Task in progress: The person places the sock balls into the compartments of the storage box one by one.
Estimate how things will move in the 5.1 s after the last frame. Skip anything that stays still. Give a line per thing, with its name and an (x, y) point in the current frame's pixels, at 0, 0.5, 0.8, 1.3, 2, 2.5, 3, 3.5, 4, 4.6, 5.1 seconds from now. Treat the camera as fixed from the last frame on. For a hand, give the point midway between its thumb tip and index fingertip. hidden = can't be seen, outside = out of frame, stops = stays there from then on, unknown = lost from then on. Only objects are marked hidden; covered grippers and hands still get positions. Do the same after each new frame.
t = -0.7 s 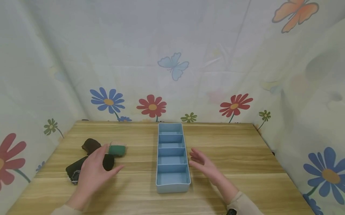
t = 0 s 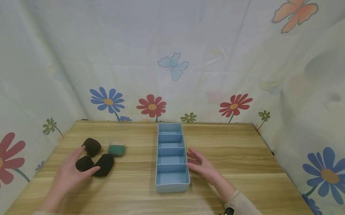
black sock ball with grey pattern: (82, 165) (82, 165) (82, 165) (79, 167) (80, 167) (79, 166) (82, 163) (88, 160) (98, 156) (116, 153) (126, 151)
left hand: (91, 155) (81, 157) (80, 160) (81, 163) (80, 164) (80, 164) (82, 160) (89, 158) (98, 154) (114, 151) (124, 148)

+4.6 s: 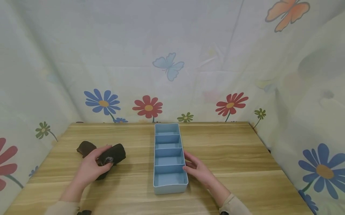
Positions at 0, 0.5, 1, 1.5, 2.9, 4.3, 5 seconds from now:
black sock ball with grey pattern: (112, 155) (122, 153) (131, 150) (141, 146) (160, 129) (167, 128) (167, 131)
left hand: (110, 153) (121, 150) (130, 147) (139, 143) (157, 127) (164, 125) (164, 127)

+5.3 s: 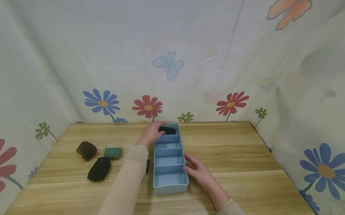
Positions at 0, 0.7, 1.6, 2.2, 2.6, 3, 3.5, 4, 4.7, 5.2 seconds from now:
left hand: (163, 127) (162, 128) (158, 132) (148, 136) (142, 137) (136, 140) (125, 147) (113, 153) (104, 157) (102, 160)

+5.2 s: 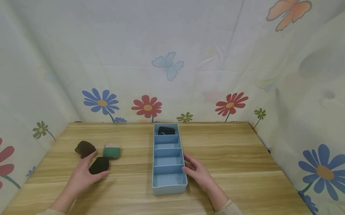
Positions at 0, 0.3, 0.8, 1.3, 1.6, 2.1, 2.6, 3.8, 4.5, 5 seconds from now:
plain black sock ball: (99, 167) (99, 167) (98, 168) (98, 168) (98, 168) (98, 168) (96, 166) (119, 162) (128, 158) (136, 151)
left hand: (101, 160) (101, 161) (99, 162) (99, 163) (100, 164) (99, 164) (97, 163) (119, 158) (128, 154) (135, 148)

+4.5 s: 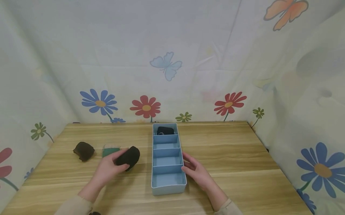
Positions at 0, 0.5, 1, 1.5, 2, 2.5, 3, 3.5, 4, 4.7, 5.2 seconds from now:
plain black sock ball: (127, 158) (135, 152) (142, 144) (149, 140) (156, 138) (161, 139) (164, 140) (167, 141) (165, 144) stops
left hand: (127, 155) (134, 149) (141, 141) (148, 137) (154, 135) (159, 135) (163, 138) (165, 139) (164, 139) (163, 139) (158, 137)

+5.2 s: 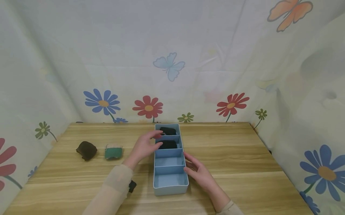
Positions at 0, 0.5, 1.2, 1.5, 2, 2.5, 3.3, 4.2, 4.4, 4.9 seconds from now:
green sock ball: (114, 152) (114, 152) (114, 152) (114, 152) (114, 152) (114, 152) (115, 152) (116, 153) (117, 153) (123, 151)
left hand: (160, 137) (150, 135) (128, 134) (120, 134) (114, 139) (116, 145) (118, 149) (118, 150) (119, 150) (124, 148)

